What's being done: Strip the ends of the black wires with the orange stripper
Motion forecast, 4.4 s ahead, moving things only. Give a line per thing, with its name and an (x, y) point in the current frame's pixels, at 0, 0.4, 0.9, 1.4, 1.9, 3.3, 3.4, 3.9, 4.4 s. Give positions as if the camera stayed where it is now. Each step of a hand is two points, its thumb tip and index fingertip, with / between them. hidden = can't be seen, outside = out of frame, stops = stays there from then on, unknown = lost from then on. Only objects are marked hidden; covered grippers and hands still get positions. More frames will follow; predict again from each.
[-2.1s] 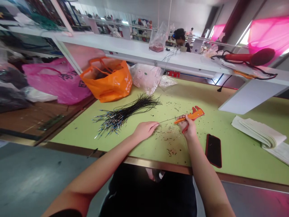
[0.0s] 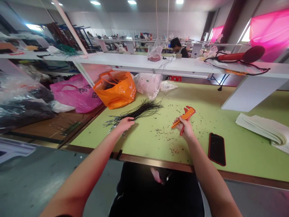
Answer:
orange wire stripper: (186, 116) (185, 115) (183, 116) (182, 116) (182, 117) (179, 117) (179, 117) (177, 118) (180, 117)
single black wire: hidden hidden hidden hidden (121, 116) (120, 109) (115, 107) (148, 127) (151, 137)
left hand: (133, 122)/(134, 119) (124, 125)/(125, 124) (129, 124)/(129, 124) (132, 119)/(133, 119) (115, 119)/(111, 117) (114, 110)/(114, 110) (104, 106)/(103, 106) (139, 127)/(139, 126) (141, 134)/(142, 137)
right hand: (179, 118)/(181, 118) (178, 118)/(180, 119) (176, 118)/(178, 119) (176, 119)/(177, 119) (175, 119)/(175, 120) (173, 120)/(174, 121) (173, 120)/(173, 122) (172, 122)/(170, 121) (172, 122)/(173, 122)

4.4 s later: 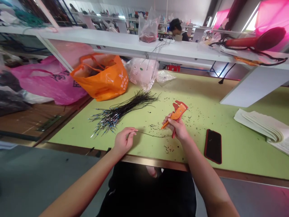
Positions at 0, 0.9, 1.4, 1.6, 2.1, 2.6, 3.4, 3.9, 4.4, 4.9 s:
orange wire stripper: (177, 113) (179, 114) (182, 113) (188, 112) (176, 114) (170, 120) (168, 121) (166, 121) (188, 114) (169, 120)
single black wire: (144, 133) (142, 127) (144, 127) (147, 127) (140, 123) (137, 122) (137, 121) (137, 121) (124, 116) (137, 122)
left hand: (133, 131)/(134, 134) (132, 129)/(132, 128) (165, 131)/(164, 125) (169, 125)/(169, 121) (160, 119)/(162, 121) (154, 116)/(157, 119) (152, 119)/(157, 121) (151, 118)/(156, 119) (136, 106)/(141, 107) (158, 119)/(159, 120)
right hand: (168, 119)/(169, 118) (170, 119)/(170, 117) (174, 115)/(176, 115) (179, 114)/(181, 113) (168, 119)/(169, 118) (168, 127)/(163, 131) (166, 128)/(165, 134) (163, 125)/(165, 133) (185, 117)/(180, 125) (166, 124)/(161, 127)

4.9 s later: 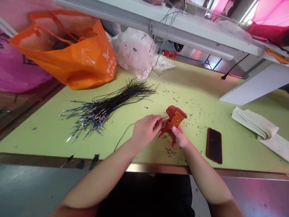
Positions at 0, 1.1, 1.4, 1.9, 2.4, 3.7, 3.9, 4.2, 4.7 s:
left hand: (161, 120)/(162, 120) (163, 123)/(165, 124) (163, 123)/(165, 124) (164, 125)/(167, 124) (164, 127)/(167, 127) stops
right hand: (172, 127)/(164, 128) (173, 126)/(165, 124) (175, 126)/(165, 124) (174, 128)/(165, 126) (177, 129)/(164, 133) (177, 129)/(168, 135) stops

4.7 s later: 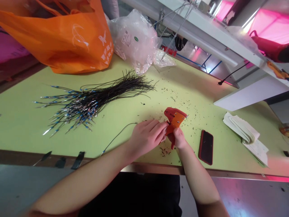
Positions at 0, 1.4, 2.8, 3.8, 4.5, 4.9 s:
orange wire stripper: (175, 122) (175, 122) (179, 119) (198, 114) (193, 112) (186, 113)
single black wire: (135, 123) (135, 123) (135, 125) (146, 120) hidden hidden
left hand: (163, 127)/(168, 126) (163, 127)/(168, 127) (164, 124)/(166, 124) (138, 122)/(139, 123) (102, 95)/(102, 90) (132, 98)/(132, 94)
right hand: (175, 129)/(164, 136) (176, 130)/(165, 137) (168, 124)/(167, 125) (192, 111)/(192, 113) (186, 110)/(184, 113) (178, 112)/(177, 115)

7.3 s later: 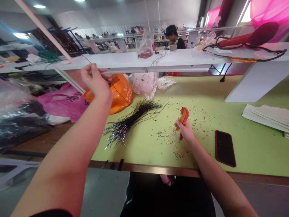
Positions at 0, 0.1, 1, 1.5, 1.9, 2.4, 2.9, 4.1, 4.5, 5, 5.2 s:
orange wire stripper: (183, 119) (183, 119) (179, 120) (175, 126) (174, 127) (174, 127) (174, 127) (188, 119) (177, 124) (175, 127) (175, 127)
single black wire: (105, 80) (96, 73) (149, 137) (142, 140) (141, 140) (141, 140) (141, 140) (137, 139) (140, 140) stops
left hand: (90, 65)/(92, 65) (80, 57)/(84, 56) (169, 127)/(171, 126) (158, 124)/(162, 124) (158, 124)/(161, 124) (158, 124)/(162, 124) (159, 125)/(162, 125) (149, 119)/(153, 119) (160, 126)/(163, 124) (159, 124)/(162, 122) (158, 123)/(162, 122)
right hand: (175, 120)/(177, 124) (175, 120)/(177, 124) (171, 124)/(174, 128) (172, 131)/(170, 136) (172, 134)/(170, 140) (172, 134)/(172, 140) (171, 134)/(172, 140) (186, 121)/(181, 127) (169, 128)/(167, 123) (166, 131)/(166, 126) (165, 134)/(166, 129)

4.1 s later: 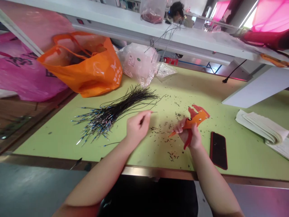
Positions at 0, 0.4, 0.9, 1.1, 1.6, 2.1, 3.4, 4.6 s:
orange wire stripper: (196, 120) (179, 123) (173, 124) (172, 124) (185, 119) (172, 122) (176, 125) (175, 125)
single black wire: (128, 136) (132, 137) (132, 139) (132, 139) (132, 137) (132, 137) stops
left hand: (147, 113)/(151, 113) (159, 122)/(163, 121) (159, 120)/(162, 118) (157, 119)/(161, 118) (157, 118)/(160, 117) (160, 122)/(162, 121) (163, 128)/(167, 129) (165, 130)/(167, 131)
right hand: (195, 122)/(184, 127) (169, 126)/(166, 119) (163, 128)/(162, 122) (161, 131)/(162, 125) (173, 123)/(170, 122) (166, 128)/(161, 135) (174, 131)/(162, 129) (175, 129)/(163, 140)

